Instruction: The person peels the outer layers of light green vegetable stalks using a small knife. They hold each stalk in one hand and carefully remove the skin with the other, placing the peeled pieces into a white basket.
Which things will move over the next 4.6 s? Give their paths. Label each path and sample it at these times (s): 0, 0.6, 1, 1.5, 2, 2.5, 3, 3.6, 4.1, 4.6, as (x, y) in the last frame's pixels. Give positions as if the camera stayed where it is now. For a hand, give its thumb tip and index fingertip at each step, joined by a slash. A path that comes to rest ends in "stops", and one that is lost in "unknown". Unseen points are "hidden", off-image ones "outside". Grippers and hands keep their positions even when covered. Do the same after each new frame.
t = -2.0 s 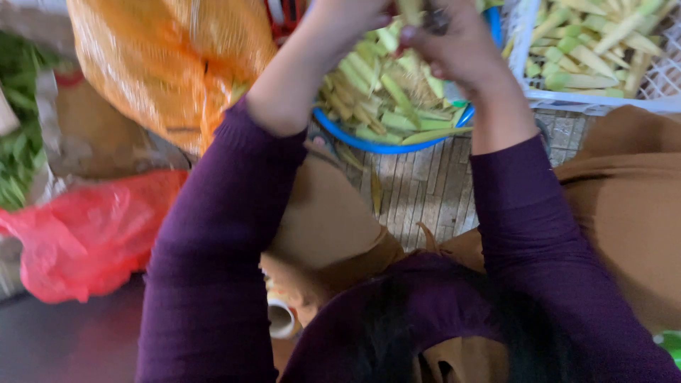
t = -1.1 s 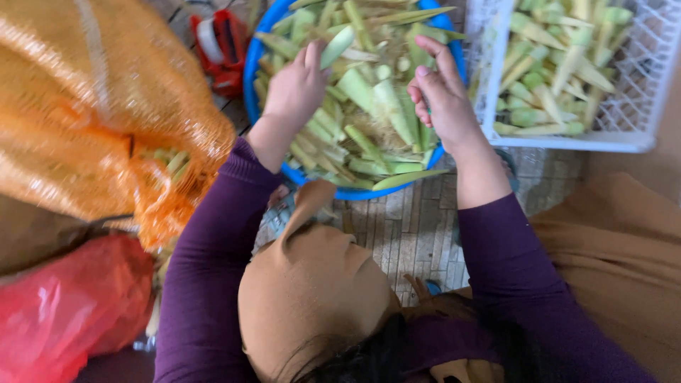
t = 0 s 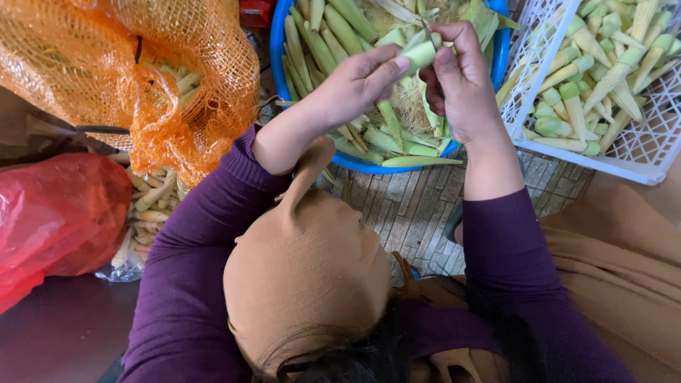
green-handled utility knife: (430, 43) (430, 97) (420, 70) (422, 60) (421, 56) (424, 55) (428, 56) stops
light green baby corn: (406, 62) (392, 45) (392, 48) (398, 48) (399, 47) (401, 45) (405, 39) (407, 42) (410, 40) (404, 41)
left hand: (405, 66)/(409, 80) (397, 56)/(394, 39) (384, 49)/(381, 69) (391, 49)/(392, 65) (392, 45)/(392, 70) (390, 35)/(380, 70) (387, 32)/(365, 59) (395, 45)/(409, 38) (399, 46)/(406, 44) (402, 54)/(398, 34)
right hand: (440, 46)/(427, 39) (429, 46)/(416, 21) (422, 55)/(428, 10) (424, 54)/(424, 12) (425, 54)/(425, 12) (426, 54)/(429, 13) (431, 53)/(438, 3) (436, 58)/(443, 0) (440, 56)/outside (438, 52)/outside

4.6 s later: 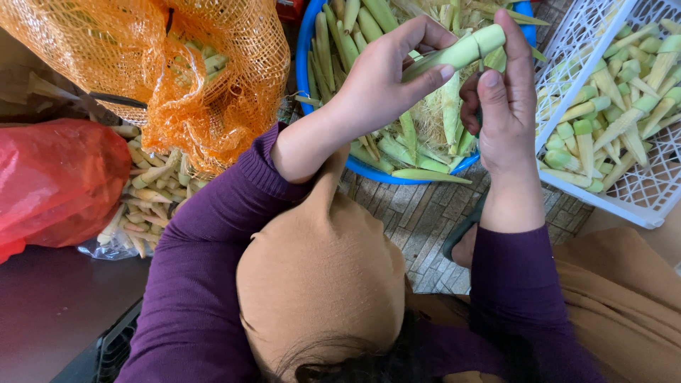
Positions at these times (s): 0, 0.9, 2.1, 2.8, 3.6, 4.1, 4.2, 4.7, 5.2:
green-handled utility knife: (481, 74) (465, 118) (472, 79) (453, 99) (467, 82) (509, 76) (488, 104) (484, 82) (461, 124)
light green baby corn: (455, 56) (439, 45) (418, 24) (426, 65) (436, 106) (440, 102) (437, 103) (430, 123) (425, 76)
left hand: (452, 70)/(452, 49) (439, 55)/(446, 22) (404, 0)/outside (440, 39)/(450, 17) (431, 68)/(443, 64) (432, 52)/(447, 52) (429, 50)/(446, 47) (430, 78)/(444, 81) (408, 27)/(426, 9)
right hand: (489, 73)/(503, 17) (474, 62)/(456, 37) (460, 76)/(450, 53) (448, 111)/(443, 109) (435, 85)/(437, 88) (499, 66)/(474, 31) (483, 79)/(444, 49) (458, 72)/(453, 82) (440, 112)/(429, 137)

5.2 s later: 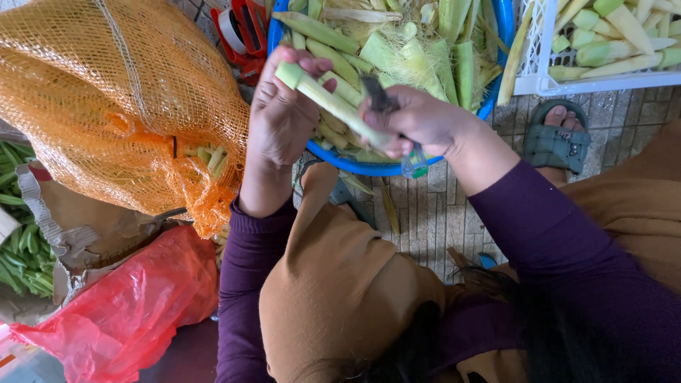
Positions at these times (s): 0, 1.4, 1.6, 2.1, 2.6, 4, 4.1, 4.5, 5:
green-handled utility knife: (392, 119) (424, 83) (407, 100) (407, 73) hidden (435, 44) (445, 43) (383, 71) (385, 70)
light green baby corn: (330, 103) (339, 77) (341, 90) (340, 69) hidden hidden hidden hidden hidden
thick light green baby corn: hidden hidden hidden hidden hidden (379, 64) (356, 63) (363, 71) (358, 67)
left hand: (288, 81)/(294, 58) (295, 71)/(298, 51) (300, 76)/(309, 59) (317, 66)/(320, 49) (337, 99)/(347, 81) (372, 81)/(356, 56) (354, 77)/(344, 54) (367, 78)/(362, 64) (353, 74)/(355, 55)
right hand: (364, 121)/(371, 145) (394, 53)/(372, 52) (373, 100)/(395, 110) (371, 87)/(364, 53) (538, 2)/outside (410, 58)/(405, 44) (423, 58)/(437, 3) (386, 72)/(369, 43) (385, 70)/(374, 32)

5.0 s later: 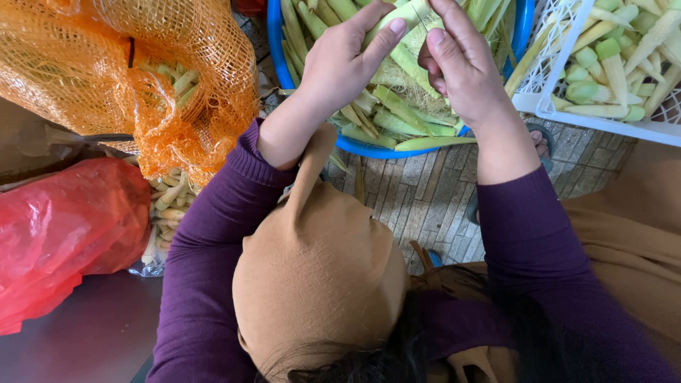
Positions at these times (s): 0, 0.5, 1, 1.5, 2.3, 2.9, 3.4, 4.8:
green-handled utility knife: (428, 34) (427, 25) (466, 80) (424, 37) (424, 31) (431, 26) (432, 30) (460, 49)
thick light green baby corn: (400, 21) (401, 42) (388, 47) (386, 34) (395, 28) (396, 20) (407, 16) (424, 18)
left hand: (400, 25)/(396, 7) (418, 48)/(407, 22) (385, 30)/(406, 45) (383, 21)/(389, 47) (400, 35)/(396, 9) (402, 22)/(401, 1) (404, 27)/(404, 13) (421, 39)/(403, 7)
right hand: (431, 34)/outside (431, 27)/(420, 16) (462, 12)/outside (425, 34)/outside (428, 31)/outside (438, 27)/outside (439, 38)/outside (466, 50)/outside

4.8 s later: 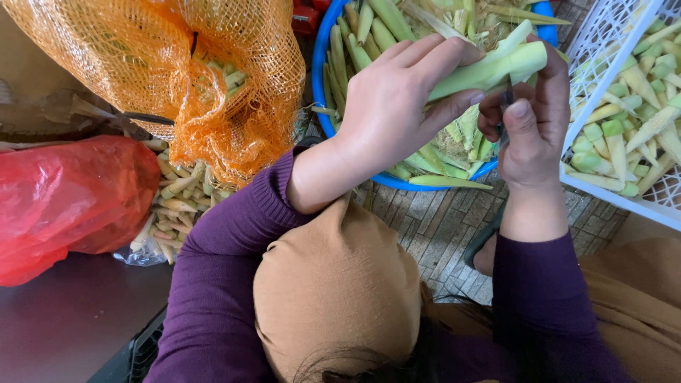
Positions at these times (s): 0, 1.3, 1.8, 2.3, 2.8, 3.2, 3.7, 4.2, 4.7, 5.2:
green-handled utility knife: (508, 104) (507, 88) (487, 121) (474, 124) (442, 93) (495, 93) (483, 93) (470, 124) (493, 108) (508, 89)
thick light green baby corn: (484, 72) (439, 78) (441, 57) (447, 58) (432, 26) (427, 40) (433, 73) (425, 72) (447, 79) (439, 115)
left hand: (483, 89)/(472, 60) (423, 60)/(442, 56) (438, 65)/(446, 43) (448, 70)/(446, 49) (434, 46)/(419, 18) (418, 41)/(415, 32) (416, 36)/(417, 27) (421, 48)/(429, 22) (428, 45)/(437, 18) (434, 76)/(450, 62)
right hand: (516, 106)/(526, 44) (475, 75)/(477, 71) (498, 72)/(476, 45) (479, 74)/(462, 40) (448, 92)/(432, 65) (451, 92)/(463, 54) (456, 87)/(456, 92) (462, 105)/(456, 109) (465, 97)/(457, 53) (483, 67)/(475, 75)

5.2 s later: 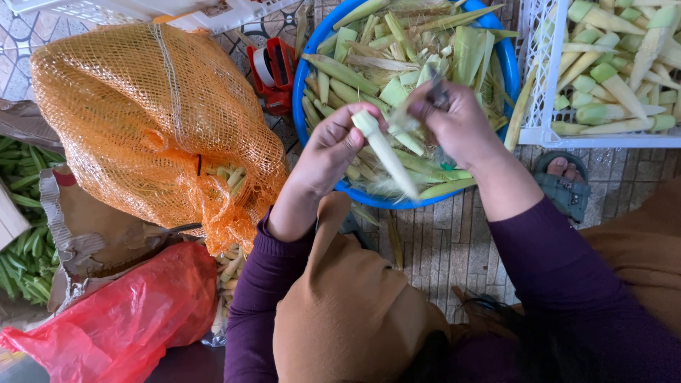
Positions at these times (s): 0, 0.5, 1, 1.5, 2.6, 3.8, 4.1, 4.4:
green-handled utility knife: (439, 106) (436, 129) (416, 130) (442, 97) (433, 147) (438, 102) (401, 130) (445, 104)
thick light green baby corn: (384, 153) (376, 138) (367, 125) (376, 148) (361, 143) (339, 110) (352, 117) (366, 126)
left hand: (363, 127)/(376, 109) (341, 123)/(349, 97) (330, 102)/(339, 86) (346, 127)/(362, 110) (321, 124)/(328, 107) (297, 102)/(303, 94) (313, 100)/(318, 101) (328, 104)/(331, 105)
right hand: (408, 99)/(406, 107) (411, 102)/(384, 107) (385, 126)/(395, 143) (417, 103)/(414, 65) (404, 125)/(377, 128) (410, 104)/(408, 93) (392, 128)/(396, 131) (416, 112)/(412, 97)

